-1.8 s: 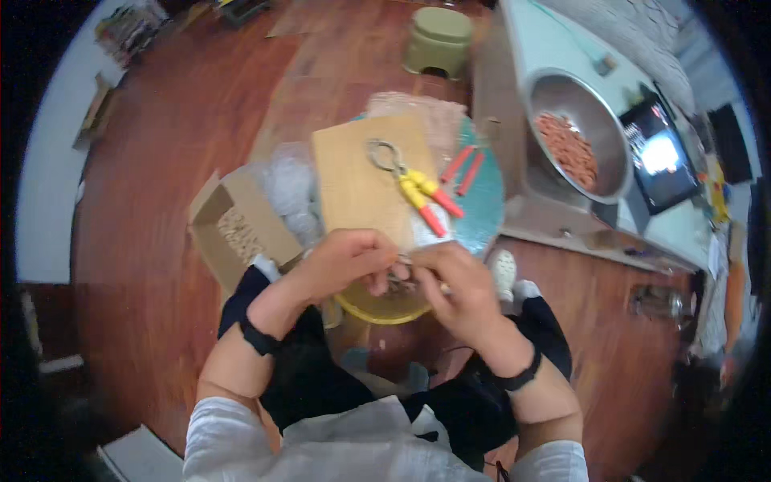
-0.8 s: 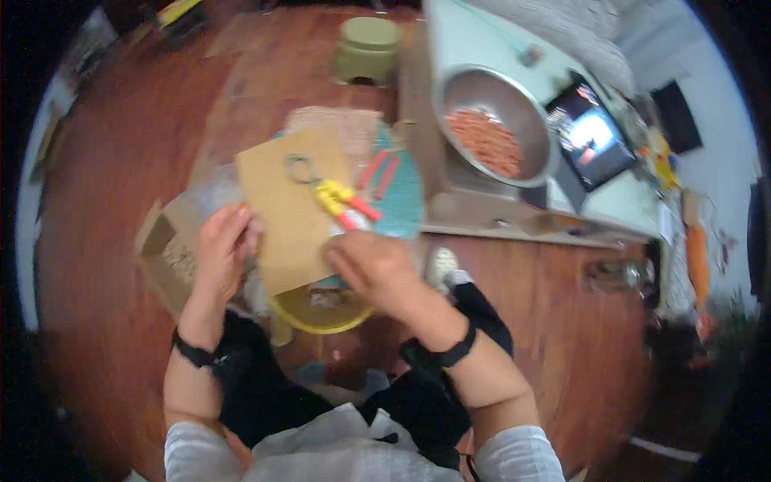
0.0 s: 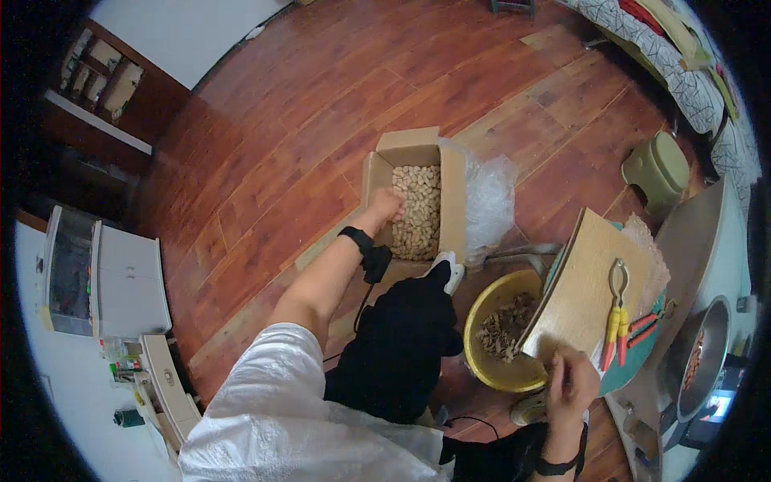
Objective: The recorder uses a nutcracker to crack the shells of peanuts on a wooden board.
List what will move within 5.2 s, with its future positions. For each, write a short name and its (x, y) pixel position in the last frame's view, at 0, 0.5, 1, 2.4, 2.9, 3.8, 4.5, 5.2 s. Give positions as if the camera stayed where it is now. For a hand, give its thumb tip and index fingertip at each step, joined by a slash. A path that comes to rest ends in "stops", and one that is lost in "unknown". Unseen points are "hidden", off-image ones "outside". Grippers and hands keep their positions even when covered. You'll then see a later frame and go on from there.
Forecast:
left hand: (404, 199)/(406, 202) (398, 232)/(397, 226) (398, 228)/(396, 222) (381, 210)/(378, 209) (429, 157)/(415, 178) (584, 291)/(596, 279) (595, 294)/(613, 275) (573, 324)/(591, 306)
right hand: (560, 356)/(561, 353) (517, 363)/(528, 341) (535, 358)/(552, 340) (539, 359)/(555, 348) (571, 366)/(574, 372) (582, 340)/(594, 334) (609, 349)/(626, 342) (593, 347)/(625, 332)

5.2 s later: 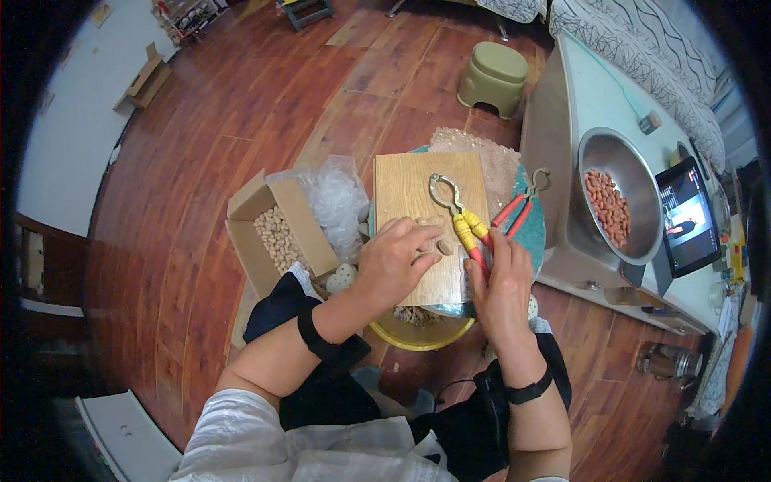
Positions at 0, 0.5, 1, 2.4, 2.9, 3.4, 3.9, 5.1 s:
nutcracker with yellow and red handles: (464, 221) (474, 223) (489, 220) (512, 255) (481, 289) (464, 297) stops
peanut in its shell: (443, 247) (443, 247) (443, 247) (439, 273) (432, 260) stops
left hand: (433, 257)/(437, 233) (437, 256)/(442, 231) (444, 249)/(444, 240) (428, 278)/(437, 263) (428, 265)/(426, 250) (433, 263)/(430, 250) (434, 262)/(429, 253) (433, 265)/(427, 257)
right hand: (474, 264)/(496, 231) (483, 255)/(499, 240) (512, 247)/(487, 254) (496, 297)/(477, 271) (465, 322)/(456, 304) (464, 316)/(449, 328) stops

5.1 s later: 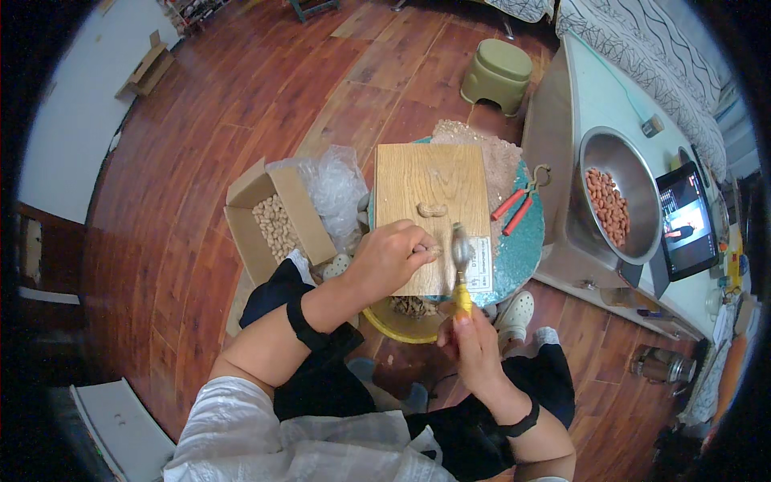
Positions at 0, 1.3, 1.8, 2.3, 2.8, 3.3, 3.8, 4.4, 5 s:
nutcracker with yellow and red handles: (461, 292) (455, 292) (447, 294) (455, 291) (452, 293) (462, 289) (476, 283) (456, 292) (450, 289)
left hand: (431, 256)/(425, 248) (430, 257)/(427, 245) (429, 258)/(427, 245) (430, 258)/(427, 245) (429, 258)/(426, 245) (430, 260)/(424, 247) (435, 263)/(436, 253) (425, 248)/(413, 243) (425, 243)/(411, 242)
right hand: (462, 310)/(448, 322) (456, 311)/(440, 326) (449, 312)/(438, 326) (461, 308)/(448, 326) (451, 313)/(444, 325) (463, 307)/(439, 319) (480, 303)/(452, 306) (462, 309)/(436, 323) (455, 305)/(436, 323)

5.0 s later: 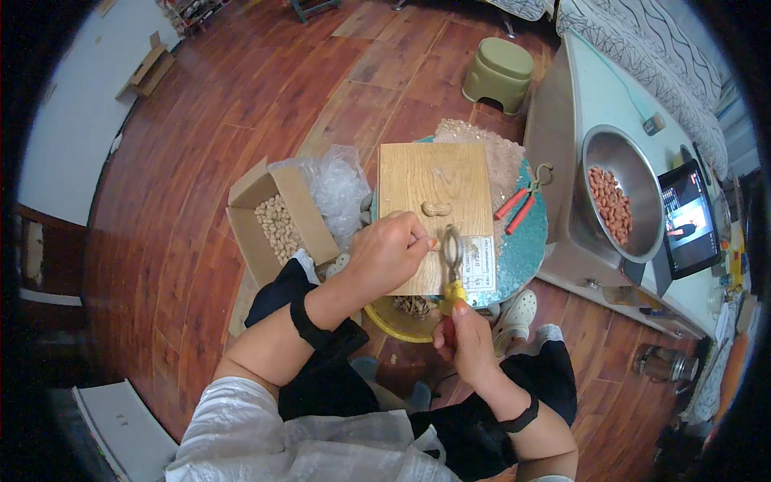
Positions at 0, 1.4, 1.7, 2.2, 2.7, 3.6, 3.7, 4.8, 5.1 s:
nutcracker with yellow and red handles: (454, 288) (448, 284) (449, 283) (456, 285) (445, 280) (475, 264) (480, 258) (484, 217) (484, 217)
left hand: (429, 242)/(414, 241) (425, 239)/(416, 236) (424, 247)/(416, 239) (422, 237)/(415, 235) (423, 235)/(415, 234) (421, 235)/(414, 234) (421, 235)/(414, 234) (439, 247)/(437, 252) (437, 255)/(437, 263)
right hand: (459, 304)/(440, 323) (455, 292)/(428, 315) (453, 295)/(429, 318) (455, 300)/(442, 316) (449, 295)/(429, 317) (475, 281)/(449, 299) (481, 279)/(457, 294) (444, 267)/(463, 241) (445, 267)/(460, 246)

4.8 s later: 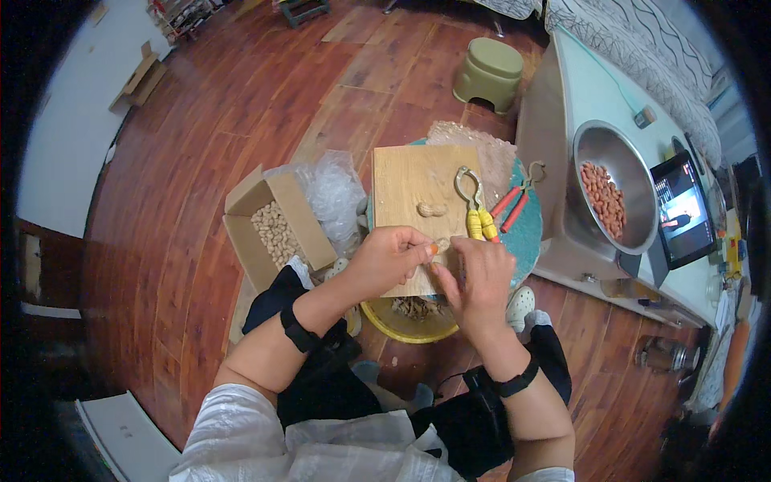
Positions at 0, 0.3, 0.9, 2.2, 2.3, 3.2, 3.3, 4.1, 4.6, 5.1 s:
peanut in its shell: (440, 246) (442, 253) (441, 256) (438, 262) (438, 262) (438, 258) (438, 258) (443, 258) (435, 256) (444, 266)
left hand: (435, 248)/(433, 253) (433, 256)/(433, 263) (436, 255)/(437, 254) (434, 254)/(434, 254) (434, 255)/(434, 253) (429, 252)/(434, 257) (429, 252)/(434, 258) (432, 257)/(438, 255) (430, 258)/(434, 248) (437, 268)/(439, 255)
right hand: (440, 268)/(457, 241) (441, 267)/(455, 247) (439, 272)/(447, 251) (444, 273)/(441, 246) (442, 273)/(440, 246) (441, 263)/(439, 248) (442, 261)/(439, 247) (458, 252)/(452, 247) (453, 282)/(445, 274) (455, 275)/(459, 268)

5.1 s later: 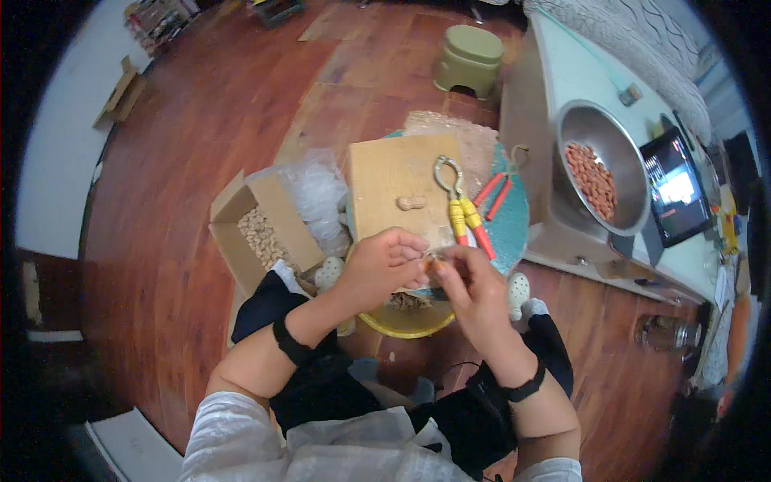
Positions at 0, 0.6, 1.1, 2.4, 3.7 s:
peanut in its shell: (430, 259) (418, 264) (407, 249) (417, 268) hidden
left hand: (423, 262)/(425, 249) (415, 271)/(419, 250) (403, 254)/(410, 238) (413, 274)/(424, 257) (412, 267)/(416, 247)
right hand: (441, 268)/(446, 260) (427, 260)/(434, 263) (427, 273)/(432, 272) (424, 244)/(403, 264) (633, 207)/(633, 190)

